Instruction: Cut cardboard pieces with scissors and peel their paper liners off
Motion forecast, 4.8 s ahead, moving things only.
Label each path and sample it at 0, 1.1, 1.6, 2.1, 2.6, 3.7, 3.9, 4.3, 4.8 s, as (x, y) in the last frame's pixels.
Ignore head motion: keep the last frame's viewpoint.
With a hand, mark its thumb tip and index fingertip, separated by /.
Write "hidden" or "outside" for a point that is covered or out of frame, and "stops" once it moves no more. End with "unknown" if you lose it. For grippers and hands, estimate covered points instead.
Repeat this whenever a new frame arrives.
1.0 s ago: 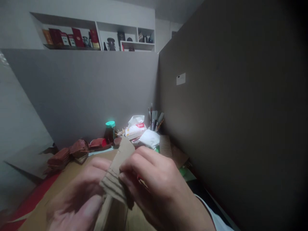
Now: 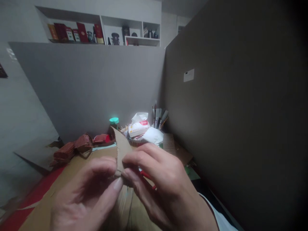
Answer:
corrugated cardboard strip: (121, 156) (121, 153) (123, 152) (126, 156) (129, 157) (126, 177) (126, 177) (126, 178) (124, 176)
right hand: (128, 168)/(123, 171) (130, 170)/(129, 179) (133, 172)/(131, 183) (137, 170)/(132, 177) (137, 161)/(136, 170) (137, 152)/(142, 165) (138, 151)/(142, 166) (140, 151)/(144, 165) (141, 147)/(146, 162)

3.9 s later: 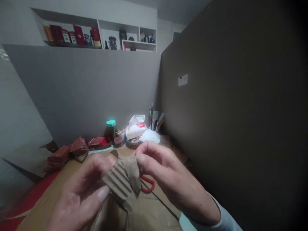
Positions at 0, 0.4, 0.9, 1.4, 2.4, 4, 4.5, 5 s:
corrugated cardboard strip: (123, 178) (123, 179) (121, 177) (119, 168) (127, 153) (114, 165) (117, 165) (119, 164)
left hand: (115, 179)/(111, 189) (117, 179)/(109, 187) (108, 182)/(106, 185) (113, 179)/(111, 186) (113, 165)/(120, 154) (106, 168)/(108, 173) unknown
right hand: (134, 153)/(139, 167) (136, 153)/(141, 166) (138, 149)/(142, 163) (117, 178)/(137, 176) (142, 154)/(147, 164) (134, 184)/(120, 201) (125, 185)/(126, 206) (117, 191)/(117, 204)

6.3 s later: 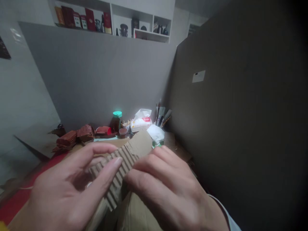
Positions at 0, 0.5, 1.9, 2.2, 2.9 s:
corrugated cardboard strip: (125, 162) (124, 162) hidden (117, 153) (117, 162)
right hand: (143, 174)/(132, 190) (131, 182)/(131, 194) (137, 183)/(143, 204) (153, 183)/(157, 200) (143, 172)/(129, 188)

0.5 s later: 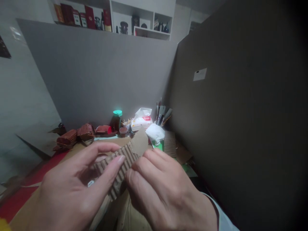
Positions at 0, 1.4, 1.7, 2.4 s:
corrugated cardboard strip: (125, 160) hidden (119, 152) (119, 160)
right hand: (133, 179)/(133, 191) (139, 180)/(144, 200) (153, 180)/(157, 196) (145, 170)/(131, 185)

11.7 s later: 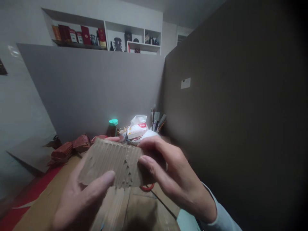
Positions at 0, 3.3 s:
left hand: (117, 165)/(108, 141) (119, 165)/(103, 145)
right hand: (142, 159)/(137, 155) (153, 162)/(150, 162)

